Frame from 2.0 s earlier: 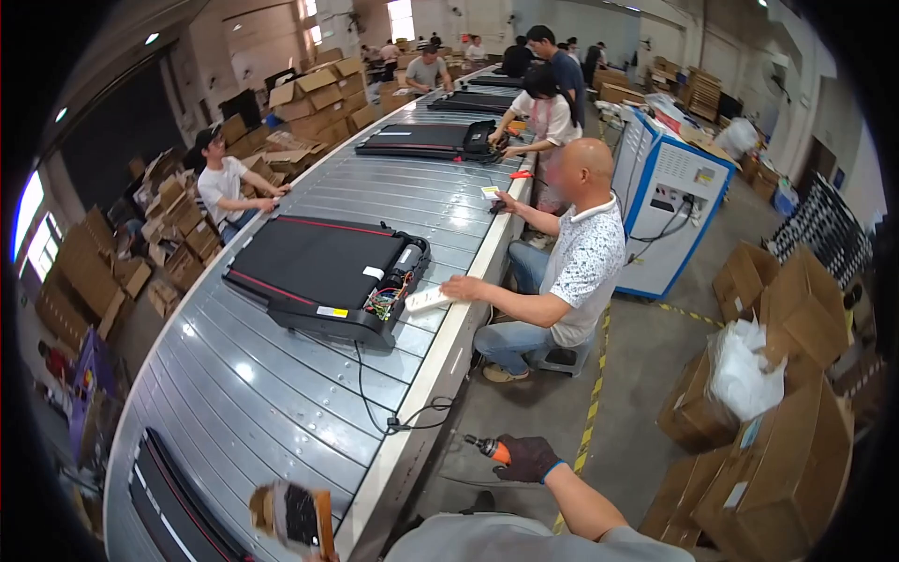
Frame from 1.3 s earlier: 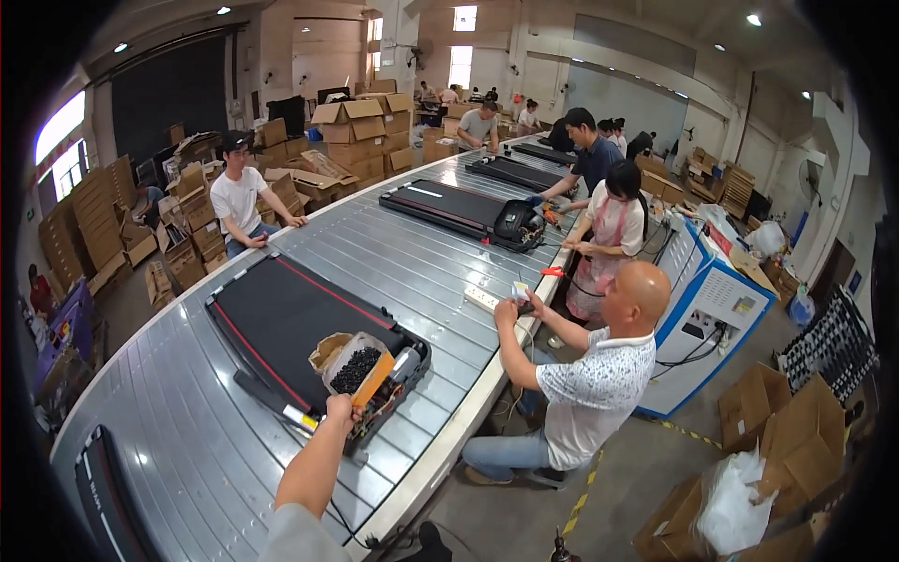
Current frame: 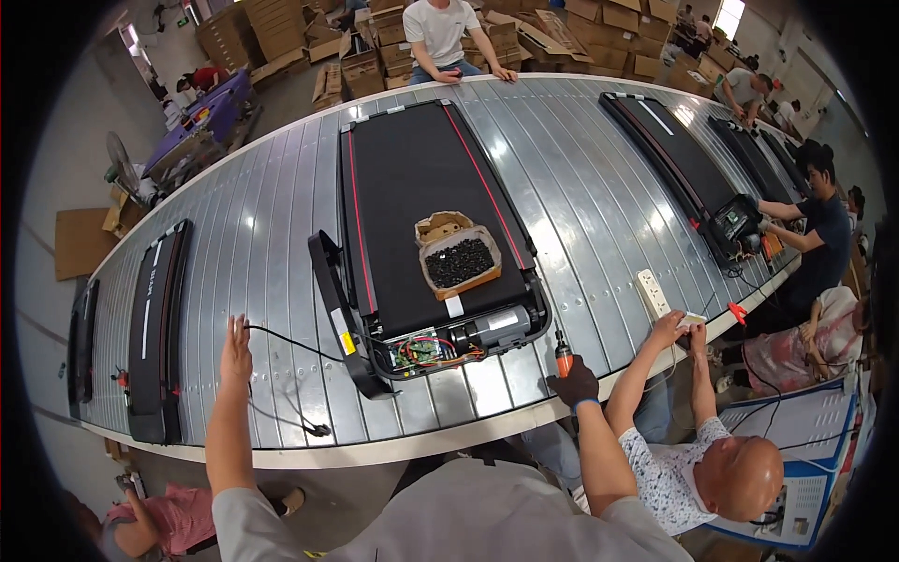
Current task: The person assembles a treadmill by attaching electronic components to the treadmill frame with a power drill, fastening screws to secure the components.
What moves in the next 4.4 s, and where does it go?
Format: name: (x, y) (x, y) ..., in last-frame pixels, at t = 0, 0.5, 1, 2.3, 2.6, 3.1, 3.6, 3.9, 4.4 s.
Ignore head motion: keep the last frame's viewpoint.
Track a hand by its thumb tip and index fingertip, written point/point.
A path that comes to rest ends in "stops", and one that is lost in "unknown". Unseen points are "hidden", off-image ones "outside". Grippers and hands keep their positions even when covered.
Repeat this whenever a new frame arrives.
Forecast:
orange power screwdriver: (563, 362) (571, 328) (553, 345) stops
black plastic motor cover: (341, 318) (341, 318) (341, 318) (341, 318) (302, 406) (320, 399) (365, 386) (408, 421) (445, 357)
black treadmill base with red stripes: (428, 225) (428, 225) (405, 224) (388, 313) (424, 273) stops
left hand: (244, 356)/(241, 339) (439, 390)/(445, 375) (471, 390)/(462, 381) (376, 468)/(385, 467) (356, 463)/(372, 459) (322, 460)/(334, 446) (309, 453)/(324, 438) (332, 448)/(315, 428) (369, 435)/(342, 420)
right hand: (545, 381)/(567, 363) (543, 321)/(554, 310) (522, 370)/(529, 367) (442, 444)/(433, 428) (434, 449)/(427, 433) (380, 449)/(372, 435) (437, 409)/(427, 397) (541, 404)/(530, 404) (566, 387)/(552, 394)

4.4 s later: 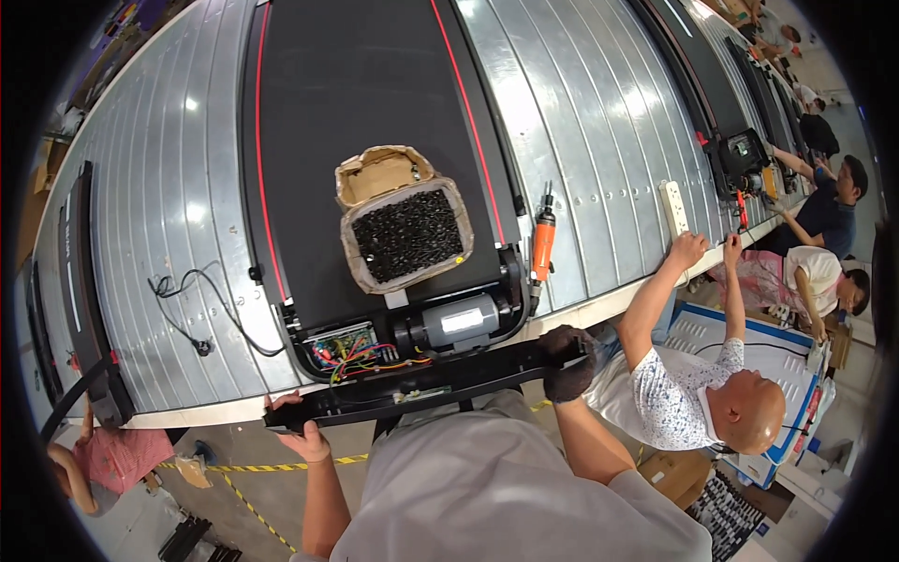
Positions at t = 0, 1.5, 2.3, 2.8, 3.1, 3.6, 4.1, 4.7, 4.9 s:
orange power screwdriver: (542, 247) (542, 247) (542, 247) (542, 247) (542, 247) (542, 247) (525, 265) (528, 417) (529, 441)
black plastic motor cover: (424, 389) (411, 334) (421, 326) (428, 323) (453, 294) (440, 289) (421, 339) (454, 370) (461, 373)
left hand: (310, 424)/(271, 395) (304, 300)/(283, 314) (344, 301)/(326, 300) (356, 275)/(334, 288) (394, 270)/(360, 272) (383, 284)/(369, 285) (460, 406)/(458, 391) (544, 439)/(568, 426) (551, 445)/(576, 435)
right hand: (586, 337)/(565, 346) (514, 257)/(542, 250) (589, 252)/(593, 249) (588, 229)/(597, 219) (625, 266)/(624, 261) (600, 274)/(594, 273) (583, 323)/(586, 303) (566, 463)/(566, 452) (567, 483)/(567, 471)

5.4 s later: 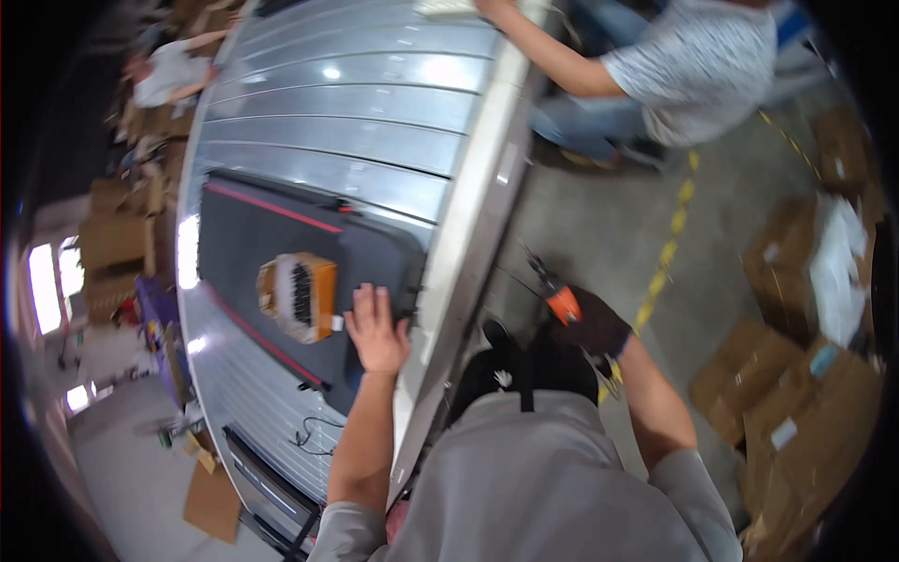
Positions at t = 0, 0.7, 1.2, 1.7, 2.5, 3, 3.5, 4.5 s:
orange power screwdriver: (563, 303) (320, 498) (331, 523) outside outside outside (294, 516) (301, 494)
black plastic motor cover: (372, 302) (363, 341) stops
small black screw: hidden hidden (186, 492) outside outside outside (268, 532) (273, 499)
left hand: (404, 324)/(381, 292) (188, 453)/(186, 450) (189, 495)/(187, 493) outside outside outside (267, 532)/(269, 531) (270, 501)/(271, 501)
right hand: (557, 340)/(557, 316) (260, 537)/(263, 530) outside outside outside outside (275, 542)/(277, 539) (274, 505)/(276, 502)

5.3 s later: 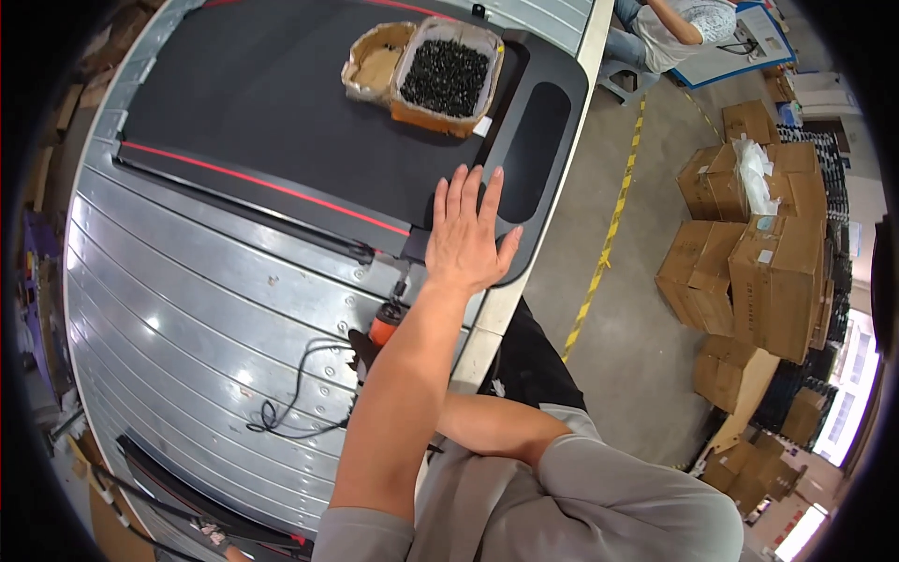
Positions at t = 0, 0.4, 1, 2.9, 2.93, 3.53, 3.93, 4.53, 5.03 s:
orange power screwdriver: (385, 329) (556, 377) (800, 269) (779, 264) (777, 263) (746, 311) (750, 287) (805, 283) (821, 275)
small black screw: hidden hidden hidden (766, 240) (763, 238) (739, 291) hidden hidden hidden
left hand: (517, 233)/(499, 177) (548, 11)/(549, 6) (629, 22)/(629, 19) (753, 241)/(749, 239) (751, 241)/(747, 238) (770, 273)/(769, 254) (758, 237)/(759, 206) (769, 57)/(763, 51) (750, 41)/(742, 38)
right hand: (370, 412)/(375, 399) (516, 423)/(525, 389) (790, 279)/(794, 265) (787, 280)/(775, 266) (785, 279)/(773, 265) (754, 325)/(742, 309) (759, 301)/(747, 286) (813, 307)/(800, 281) (830, 306)/(815, 276)

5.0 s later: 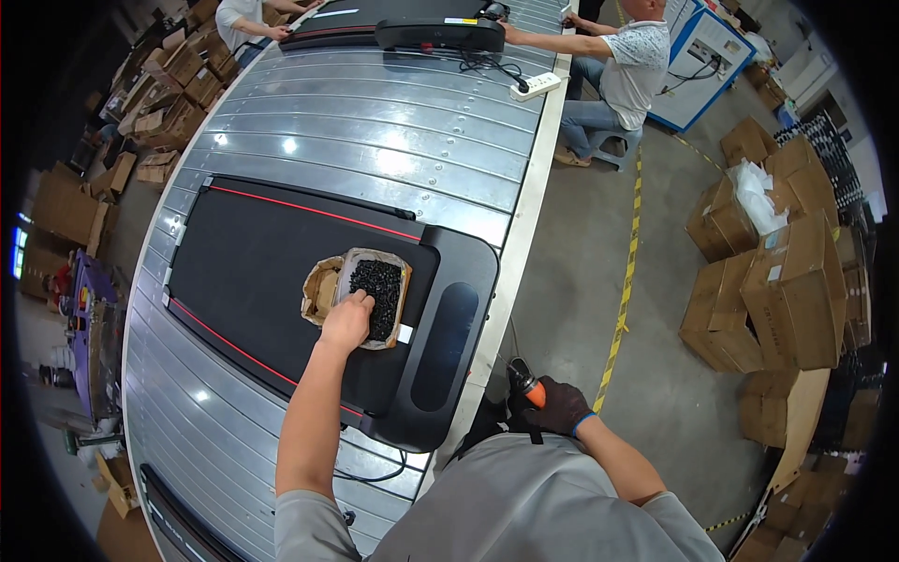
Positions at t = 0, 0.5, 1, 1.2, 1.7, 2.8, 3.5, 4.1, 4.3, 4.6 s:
orange power screwdriver: (532, 391) (598, 381) (626, 382) (628, 377) (649, 363) (611, 330) (606, 334) (622, 324) (617, 311) (614, 298)
small black screw: hidden (421, 318) (541, 351) (578, 354) (604, 348) (582, 315) hidden hidden hidden hidden
left hand: (368, 310)/(366, 309) (421, 326)/(416, 317) (534, 349)/(535, 347) (574, 354)/(578, 356) (602, 346)/(603, 348) (578, 326)/(573, 324) (574, 329)/(568, 298) (472, 339)/(470, 334) (482, 330)/(479, 329) (486, 328)/(484, 326)
right hand: (528, 415)/(541, 389) (598, 403)/(602, 380) (632, 402)/(625, 377) (634, 398)/(627, 371) (657, 381)/(648, 359) (623, 344)/(612, 329) (615, 346)/(607, 333) (628, 340)/(624, 325) (619, 329)/(619, 312) (616, 316)/(616, 298)

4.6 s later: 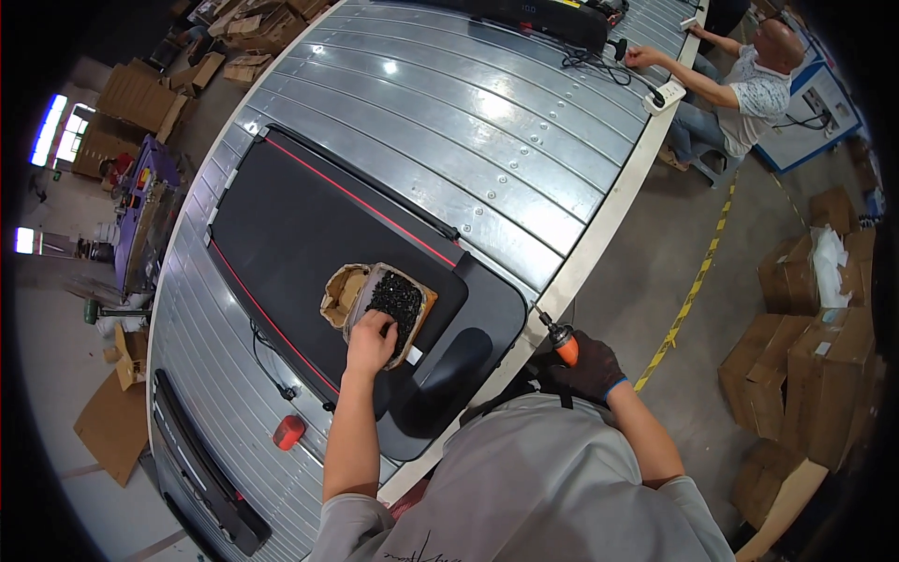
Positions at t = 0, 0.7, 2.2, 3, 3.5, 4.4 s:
orange power screwdriver: (565, 346) (571, 274) (519, 213) (512, 217) (511, 221) (661, 185)
small black screw: hidden (499, 275) (487, 240) (484, 234) hidden hidden
left hand: (393, 325)/(391, 322) (487, 277)/(498, 278) (488, 260)/(488, 258) (449, 239)/(445, 239) (451, 250)/(447, 259) (415, 258)/(412, 262)
right hand: (552, 369)/(570, 345) (585, 294)/(576, 269) (545, 205)/(525, 210) (534, 208)/(517, 214) (533, 218)/(513, 222) (666, 204)/(661, 192)

